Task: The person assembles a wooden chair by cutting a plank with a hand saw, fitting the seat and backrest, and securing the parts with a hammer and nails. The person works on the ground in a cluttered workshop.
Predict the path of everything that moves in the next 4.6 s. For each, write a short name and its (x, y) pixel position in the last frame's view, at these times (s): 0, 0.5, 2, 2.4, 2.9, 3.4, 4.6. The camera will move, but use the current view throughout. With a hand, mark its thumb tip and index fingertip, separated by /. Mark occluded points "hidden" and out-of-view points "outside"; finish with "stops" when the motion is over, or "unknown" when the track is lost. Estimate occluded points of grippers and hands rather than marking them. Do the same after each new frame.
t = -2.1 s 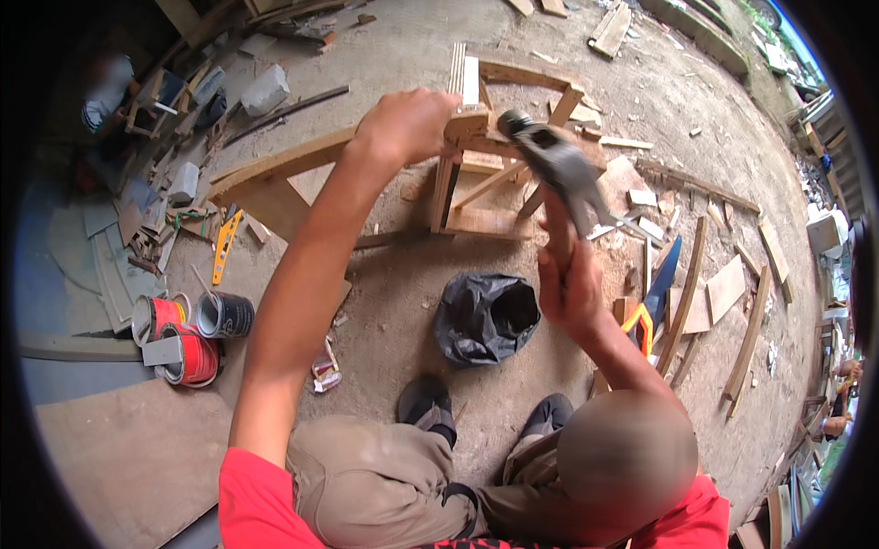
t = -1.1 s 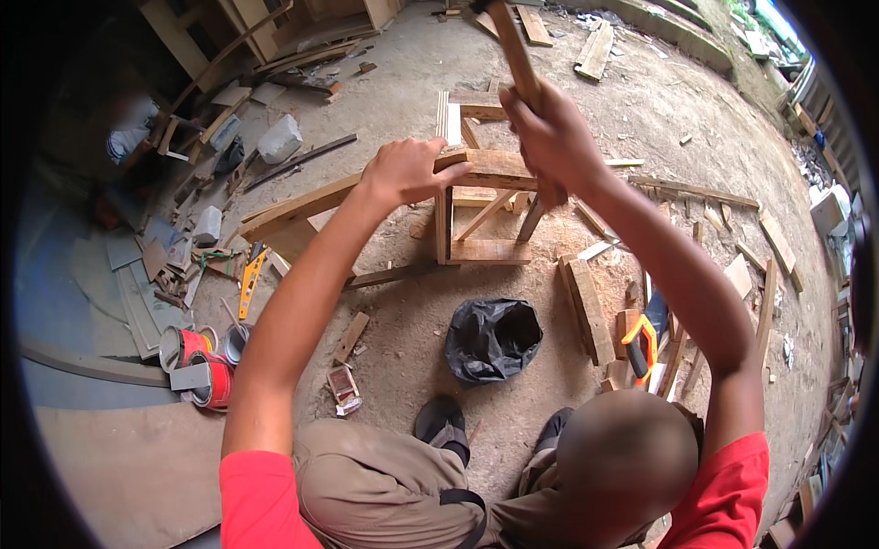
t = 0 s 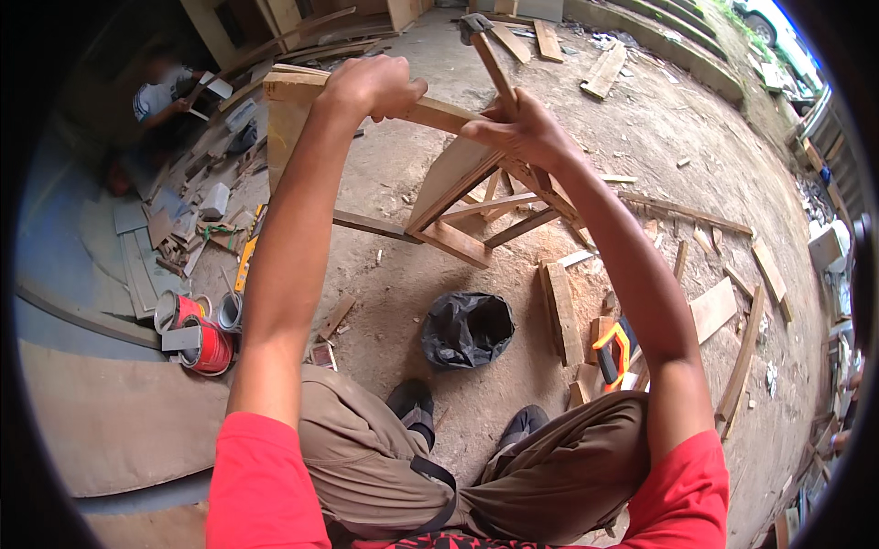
wooden chair: (439, 172) (470, 152) (452, 159) (447, 156) (452, 153) (443, 152) (451, 154)
claw hammer with wooden handle: (500, 82) (548, 76) (573, 156) (567, 152) (573, 152) (562, 146) (571, 124)
left hand: (419, 87)/(389, 105) (272, 80)/(276, 84) (324, 106)/(357, 135) (344, 116)/(369, 148) (351, 127)/(371, 161) (354, 123)/(368, 145) (332, 112)/(365, 140)
right hand: (468, 132)/(498, 116) (525, 106)/(541, 96) (561, 159)/(549, 165) (561, 155)/(551, 167) (566, 152)/(554, 169) (564, 143)/(550, 161) (581, 112)/(556, 128)

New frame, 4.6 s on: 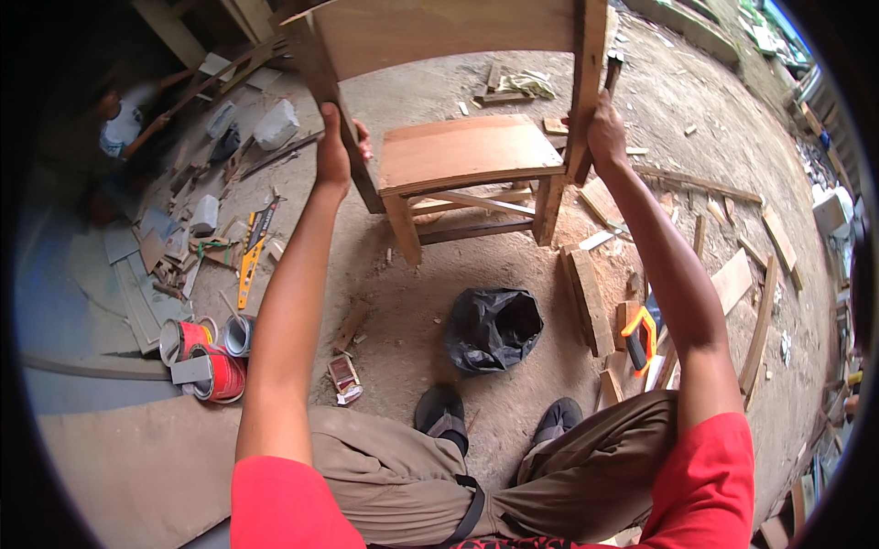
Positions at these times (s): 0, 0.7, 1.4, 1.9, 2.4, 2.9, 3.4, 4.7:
wooden chair: (467, 144) (464, 142) (466, 134) (466, 140) (471, 142) (462, 136) (467, 126) (469, 127)
claw hammer with wooden handle: (602, 107) (626, 85) (614, 65) (612, 63) (635, 85) (621, 158) (616, 267) (616, 267)
left hand: (324, 108)/(365, 135) (287, 79)/(344, 91) (294, 65)/(341, 74) (312, 65)/(355, 102) (313, 104)/(355, 133) (391, 142)/(364, 151) (383, 120)/(368, 152) (417, 204)/(403, 196)
right hand: (605, 91)/(578, 108) (619, 72)/(602, 88) (599, 60)/(603, 80) (589, 56)/(584, 84) (601, 93)/(606, 104) (602, 141)/(605, 161) (563, 194)/(582, 189) (537, 183)/(547, 178)

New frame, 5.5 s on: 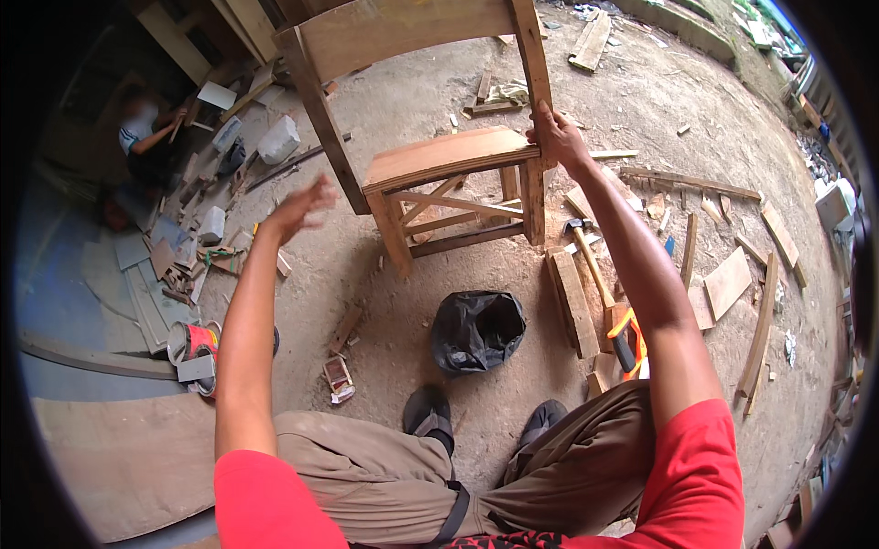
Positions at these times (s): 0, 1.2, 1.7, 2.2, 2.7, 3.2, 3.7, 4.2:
wooden chair: (446, 154) (455, 140) (444, 142) (442, 147) (444, 146) (442, 144) (447, 140) (444, 136)
left hand: (324, 180)/(332, 189) (351, 147)/(352, 151) (352, 157)/(353, 157) (338, 139)/(347, 146) (318, 113)/(354, 136) (315, 112)/(352, 131) (324, 119)/(358, 137) (334, 135)/(356, 141)
right hand: (537, 104)/(528, 121) (530, 153)/(546, 144) (523, 185)/(538, 178) (526, 198)/(542, 182) (527, 206)/(547, 182) (524, 200)/(551, 172) (523, 195)/(547, 168) (519, 190)/(540, 162)

